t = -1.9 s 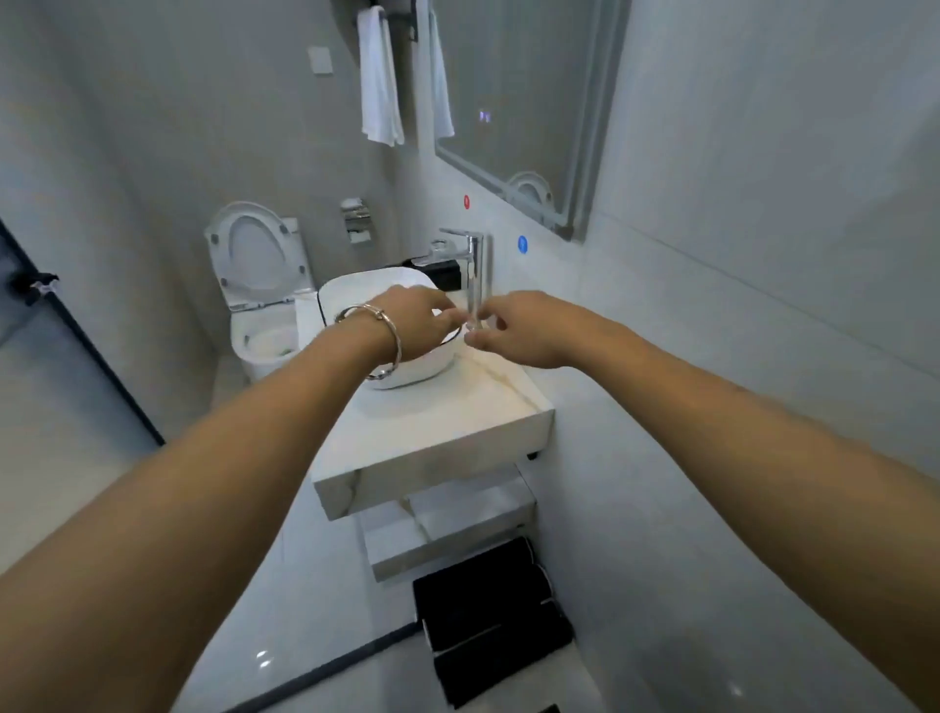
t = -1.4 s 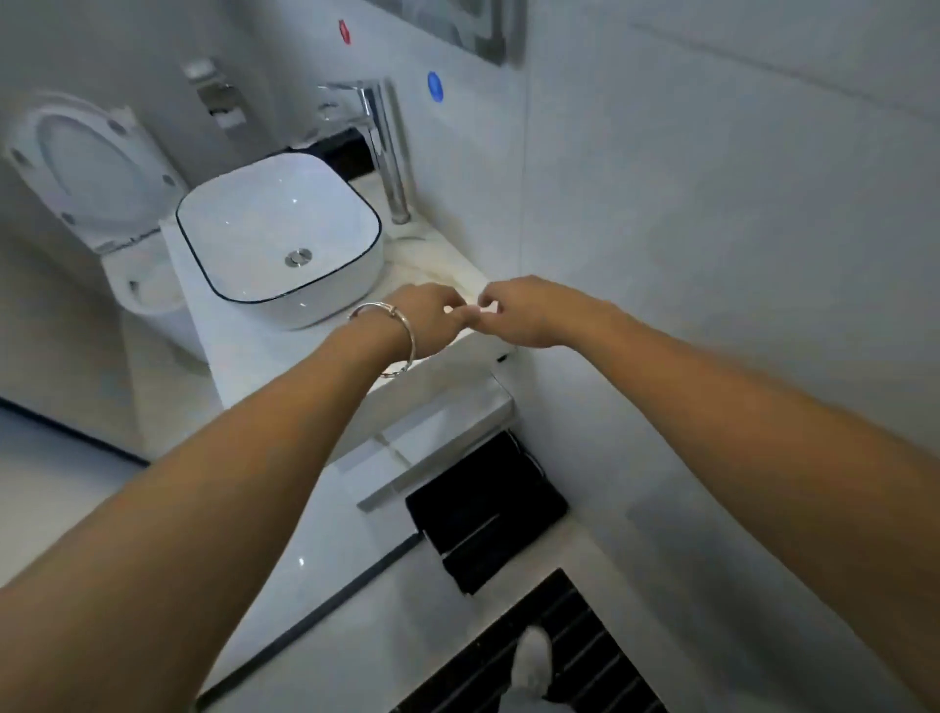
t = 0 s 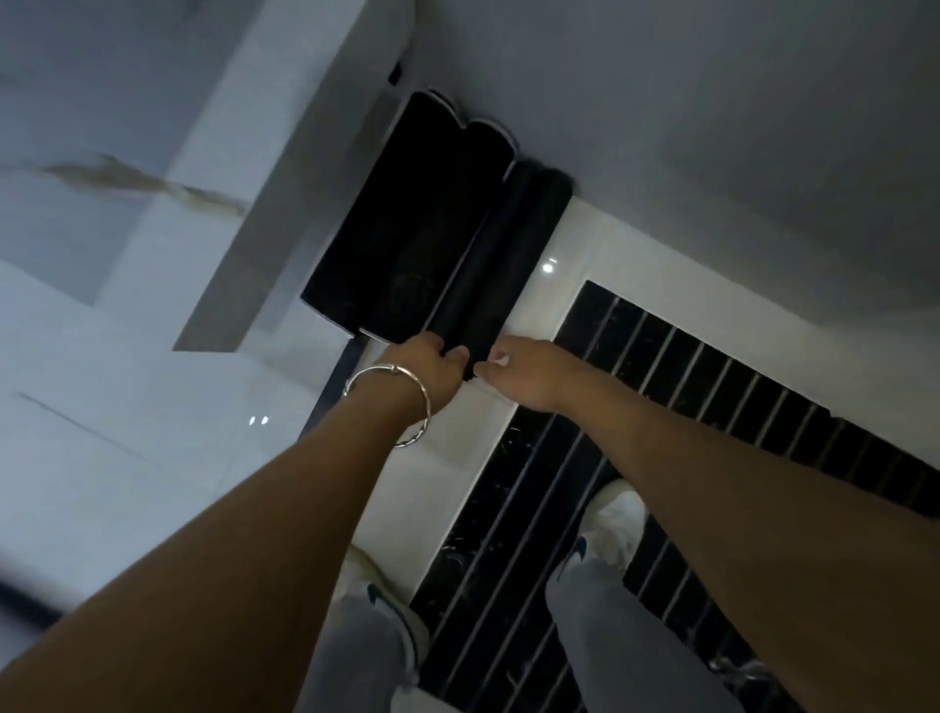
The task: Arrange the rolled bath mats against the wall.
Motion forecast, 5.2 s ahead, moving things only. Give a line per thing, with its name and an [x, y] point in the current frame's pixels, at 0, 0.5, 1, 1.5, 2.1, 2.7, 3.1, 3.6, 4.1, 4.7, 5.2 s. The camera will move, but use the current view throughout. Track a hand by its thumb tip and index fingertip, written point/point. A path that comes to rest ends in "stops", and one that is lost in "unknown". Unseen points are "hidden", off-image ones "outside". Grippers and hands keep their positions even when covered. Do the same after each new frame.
thin rolled black bath mat: [511, 268] [500, 277] [506, 275] [495, 288] [495, 288] [504, 287] [502, 283] [494, 276] [500, 274] [499, 275] [490, 284]
thin rolled black bath mat: [482, 253] [474, 265] [476, 265] [472, 275] [472, 275] [472, 275] [476, 270] [471, 260] stops
thick patterned rolled mat with white trim: [385, 210] [385, 210] [385, 210] [385, 210] [379, 217] [377, 234] stops
left hand: [463, 345]/[440, 350] [427, 346]/[415, 362] [432, 334]/[436, 336] [383, 351]/[390, 357] [362, 306]/[361, 312] [451, 304]/[437, 255] [429, 306]/[396, 256] [422, 303]/[393, 257] [413, 300]/[365, 256] [423, 314]/[393, 262] [445, 353]/[431, 356]
right hand: [471, 359]/[488, 349] [449, 367]/[466, 338] [455, 376]/[464, 353] [414, 344]/[421, 303] [397, 341]/[375, 297] [491, 282]/[533, 257] [481, 292]/[512, 272] [470, 285]/[495, 262] [470, 279]/[520, 252] [475, 280]/[513, 228] [446, 314]/[445, 261]

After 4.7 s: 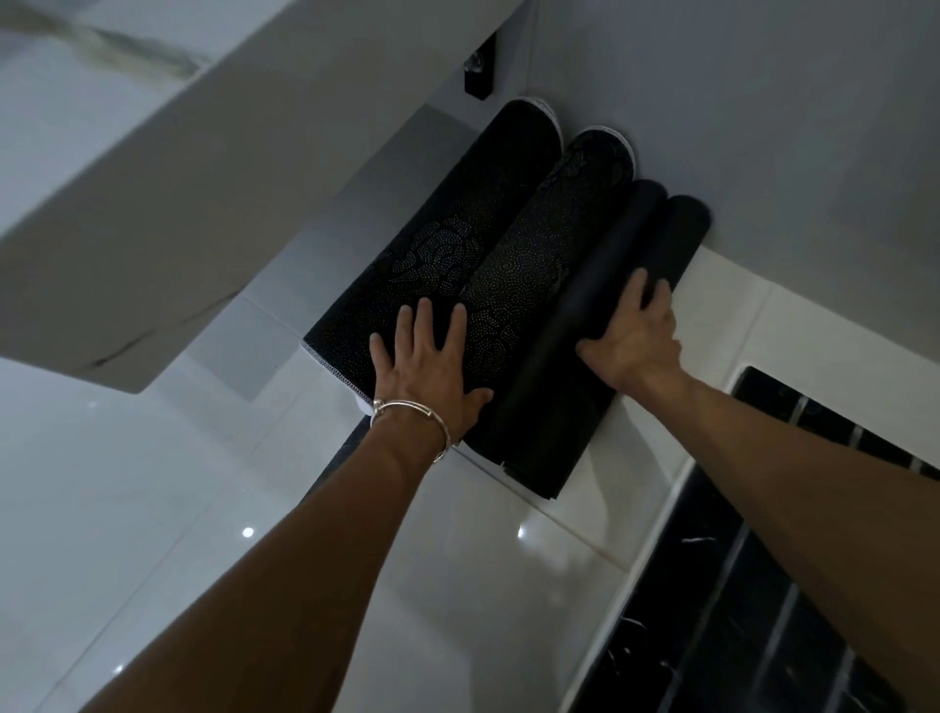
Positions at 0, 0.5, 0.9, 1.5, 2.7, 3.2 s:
left hand: [491, 383]/[455, 295] [524, 455]/[495, 458] [463, 495]/[469, 423] [473, 332]/[450, 309] [398, 337]/[353, 283] [404, 341]/[350, 294]
right hand: [575, 343]/[642, 271] [528, 389]/[536, 304] [528, 504]/[514, 405] [458, 424]/[476, 313] [389, 409]/[400, 337] [434, 377]/[431, 321]

